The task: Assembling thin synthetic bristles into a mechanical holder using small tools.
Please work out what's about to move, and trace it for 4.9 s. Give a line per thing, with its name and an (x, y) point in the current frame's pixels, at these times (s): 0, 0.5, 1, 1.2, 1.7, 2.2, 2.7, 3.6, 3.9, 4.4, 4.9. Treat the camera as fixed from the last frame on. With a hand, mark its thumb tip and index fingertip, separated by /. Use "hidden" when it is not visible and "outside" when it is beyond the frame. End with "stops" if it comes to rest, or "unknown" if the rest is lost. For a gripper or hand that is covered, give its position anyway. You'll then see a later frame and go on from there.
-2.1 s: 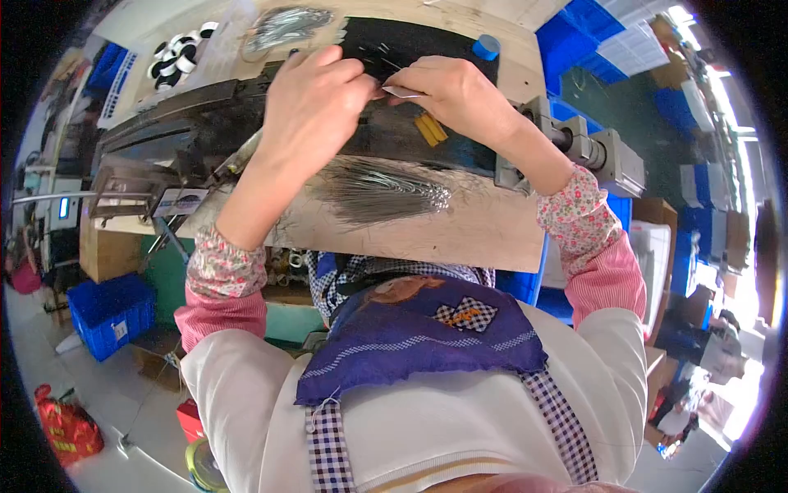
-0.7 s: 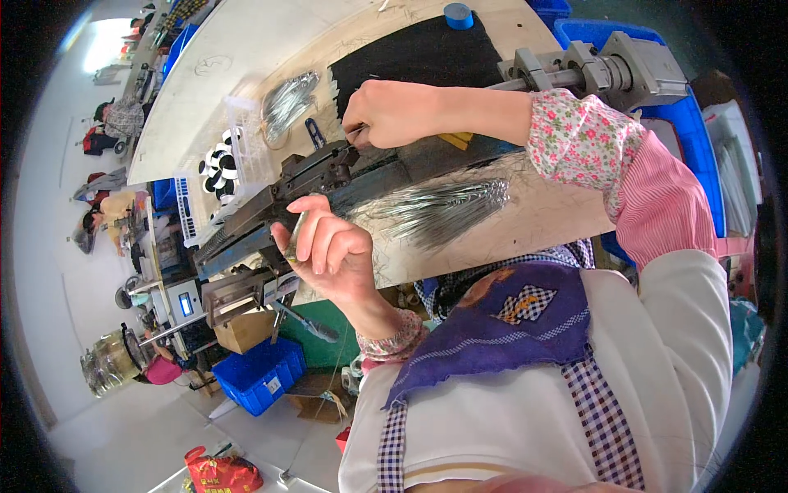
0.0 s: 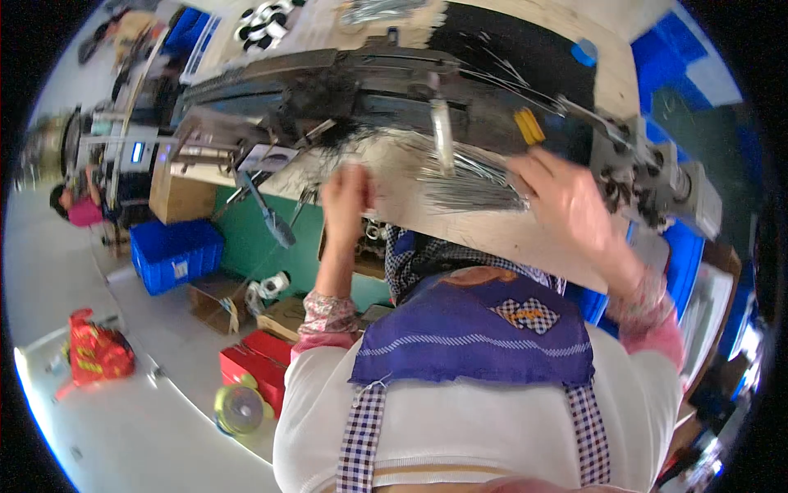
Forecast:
yellow bristle holder tray: (528, 126) (535, 157) (585, 190) (504, 72) (497, 78) (470, 72) (483, 75) (474, 71) (467, 71) (504, 124) (504, 124)
small flat metal comb: hidden hidden hidden hidden (515, 46) (485, 70) (491, 68) (501, 57) hidden hidden hidden
blue-gray cutter handle: (273, 222) (273, 222) (273, 222) (273, 222) (273, 222) (273, 222) (273, 222) (273, 222) (273, 222) (273, 222) (234, 235)
tuft of black bristles: hidden (323, 139) (489, 75) (492, 73) (493, 74) (488, 75) (482, 76) (473, 70) (482, 73) (495, 77) (495, 77)
left hand: (355, 159)/(368, 178) (323, 143)/(341, 148) (489, 78)/(501, 102) (486, 82)/(499, 100) (479, 69)/(522, 85) (423, 79)/(501, 72) (422, 68)/(491, 70) (417, 73)/(470, 89) (432, 62)/(472, 80) (475, 167)/(501, 142) (247, 238)/(213, 238)
right hand: (523, 176)/(515, 162) (549, 154)/(557, 146) (593, 185)/(592, 173) (520, 73)/(510, 62) (506, 69)/(495, 67) (511, 95)/(485, 73) (510, 73)/(503, 64) (510, 92)/(512, 78) (508, 91)/(509, 80) (517, 192)/(508, 181) (587, 162)/(588, 149)

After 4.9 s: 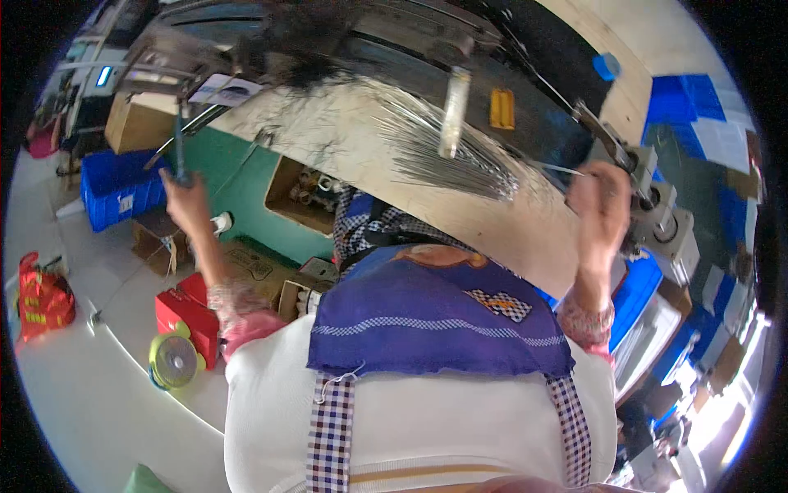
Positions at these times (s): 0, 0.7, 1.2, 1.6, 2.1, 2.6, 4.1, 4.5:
yellow bristle holder tray: (502, 108) (502, 108) (502, 108) (502, 108) (502, 108) (502, 108) (523, 203) (606, 109)
small flat metal comb: hidden hidden (538, 101) (535, 98) (578, 54) (535, 60) hidden hidden
silver clamp lever: (454, 112) (460, 110) (407, 55) (397, 49) (456, 100) stops
blue-gray cutter handle: (181, 170) (220, 175) stops
folded metal brush wire: (538, 74) (538, 74) (530, 64) (524, 60) (554, 39) hidden hidden hidden
folded metal brush wire: (554, 168) hidden hidden (433, 71) (550, 129) (514, 44) (553, 87) (553, 87)
tuft of black bristles: hidden hidden hidden hidden hidden hidden (583, 127) (502, 55)
left hand: (195, 173)/(160, 171) (455, 132)/(457, 149) (269, 71)/(282, 68) (378, 80)/(372, 73) (530, 137)/(526, 132) (463, 29)/(484, 21) (581, 137)/(564, 162) (502, 61)/(510, 84)
right hand: (582, 178)/(587, 166) (586, 107)/(585, 88) (561, 119)/(558, 95) (560, 116)/(553, 100) (567, 69)/(578, 61) (518, 63)/(520, 49) (528, 194)/(541, 185) (609, 110)/(613, 90)

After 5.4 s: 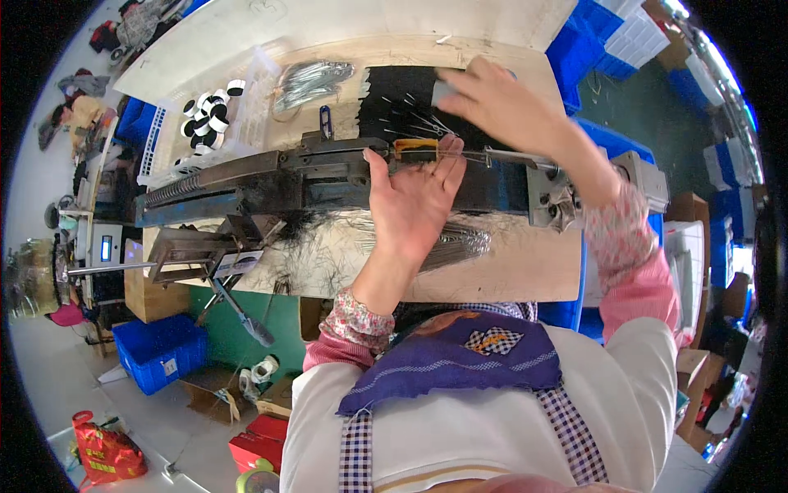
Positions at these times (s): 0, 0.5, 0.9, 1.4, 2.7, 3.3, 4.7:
yellow bristle holder tray: (416, 149) (411, 154) (412, 148) (408, 150) (459, 189) stops
small flat metal comb: (443, 94) (406, 145) (416, 136) (411, 140) hidden (583, 195) (484, 147)
blue-gray cutter handle: (252, 327) (252, 327) (252, 327) (252, 327) (252, 327) (226, 295) (253, 327)
folded metal brush wire: hidden hidden hidden hidden hidden (527, 199) (465, 160)
left hand: (363, 148)/(437, 136) (356, 163)/(418, 142) (356, 152)/(420, 139) (350, 160)/(413, 140) (429, 208)/(441, 188) (260, 299)/(222, 298) (463, 165)/(451, 169)
right hand: (461, 113)/(437, 93) (427, 142)/(415, 136) (435, 140)/(421, 130) (430, 143)/(418, 135) (473, 240)/(467, 228) (555, 190)/(558, 182) (476, 155)/(474, 143)

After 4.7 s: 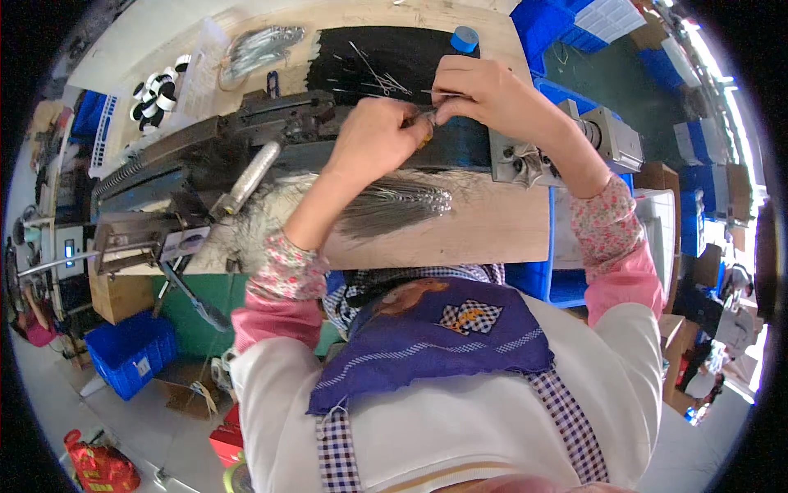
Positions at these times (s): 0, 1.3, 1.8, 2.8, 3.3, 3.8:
yellow bristle holder tray: (425, 137) (417, 122) (484, 209) (367, 96) (364, 100) (358, 98)
small flat metal comb: (448, 99) hidden (485, 189) (398, 47) (370, 93) hidden
folded metal brush wire: (427, 113) (395, 100) stops
tuft of black bristles: hidden (221, 199) (440, 107) (369, 105) (368, 108) (354, 105)
left hand: (424, 118)/(411, 124) (214, 205)/(232, 200) (442, 112)/(446, 133) (313, 101)/(392, 86) (309, 115)/(378, 94) (303, 110)/(373, 97)
right hand: (439, 107)/(437, 94) (425, 110)/(430, 99) (477, 200)/(489, 187) (395, 69)/(381, 52) (397, 93)/(385, 86) (398, 113)/(381, 106)

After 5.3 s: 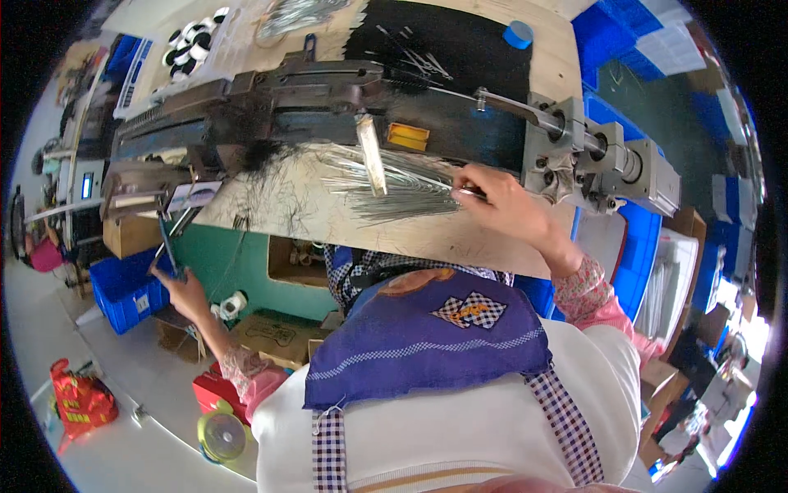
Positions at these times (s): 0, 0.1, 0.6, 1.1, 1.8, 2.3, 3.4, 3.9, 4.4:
yellow bristle holder tray: (408, 136) (408, 136) (408, 136) (408, 136) (408, 136) (408, 136) (441, 143) (520, 140) (418, 82)
small flat metal comb: (473, 192) (483, 191) (550, 177) (453, 106) (442, 96) (384, 82) hidden hidden (435, 53)
silver clamp lever: (371, 154) (371, 154) (371, 154) (315, 110) (273, 136) (279, 143) (352, 153) stops
blue-gray cutter handle: (174, 265) (189, 255) (213, 261) stops
folded metal brush wire: (433, 182) (442, 180) (420, 216) (426, 156) (431, 92) hidden (436, 85) stops
tuft of black bristles: hidden hidden hidden hidden hidden hidden (258, 163) (402, 78) (403, 73)
left hand: (187, 268)/(155, 270) (203, 257)/(169, 261) (417, 221)/(426, 221) (268, 136)/(291, 147) (422, 106)/(419, 101) (286, 129)/(321, 132) (264, 164)/(285, 167) (411, 85)/(422, 103) (398, 80)/(422, 98)
right hand: (459, 201)/(462, 189) (465, 197)/(471, 186) (510, 161)/(508, 133) (479, 107)/(462, 89) (457, 98)/(453, 88) (384, 93)/(388, 80) (457, 138)/(464, 131) (547, 139)/(539, 119) (428, 73)/(427, 73)

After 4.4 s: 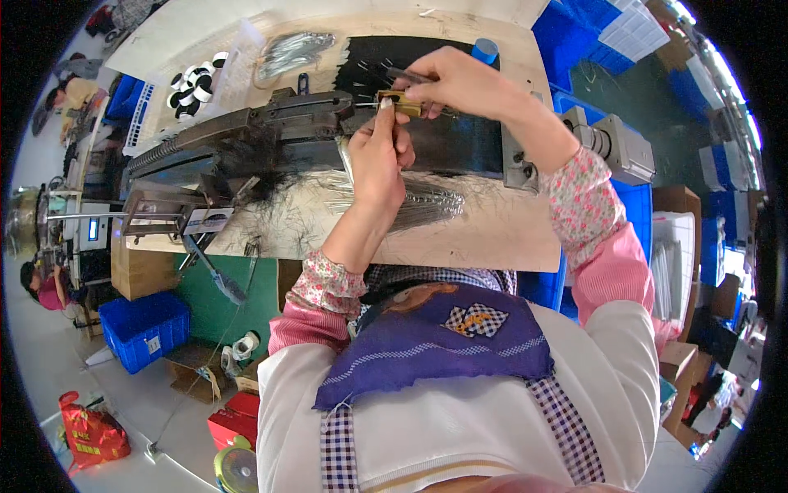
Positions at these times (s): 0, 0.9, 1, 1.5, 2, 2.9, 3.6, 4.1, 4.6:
yellow bristle holder tray: (401, 104) (384, 103) (381, 105) (384, 103) (373, 103) (429, 135) stops
small flat metal comb: (412, 78) (392, 98) (381, 99) (385, 76) (417, 138) (449, 212) (507, 177) (423, 113) (445, 122)
silver clamp lever: (345, 158) (345, 158) (345, 158) (345, 158) (345, 158) (345, 158) (345, 158) (372, 162) (285, 163)
blue-gray cutter handle: (227, 285) (227, 285) (227, 285) (227, 285) (227, 285) (189, 302) (232, 279) stops
folded metal brush wire: (367, 105) (367, 105) (367, 105) (367, 105) (367, 105) (367, 105) (367, 105) (399, 100) (402, 114)
folded metal brush wire: hidden hidden hidden hidden hidden hidden (478, 172) (415, 200) hidden
tuft of black bristles: (388, 97) (385, 109) (379, 109) (385, 105) (388, 107) (392, 110) (392, 110) (395, 100) (402, 109)
left hand: (384, 104)/(407, 119) (341, 116)/(398, 99) (340, 115)/(395, 101) (332, 113)/(387, 107) (336, 104)/(377, 112) (199, 307)/(166, 313) (479, 194)/(470, 145) (385, 178)/(401, 193) (224, 195)/(232, 203)
right hand: (409, 96)/(408, 96) (413, 98)/(406, 94) (405, 97)/(398, 93) (408, 86)/(395, 76) (412, 118)/(405, 99) (467, 210)/(462, 204) (517, 179)/(518, 158) (447, 116)/(439, 109) (445, 126)/(440, 118)

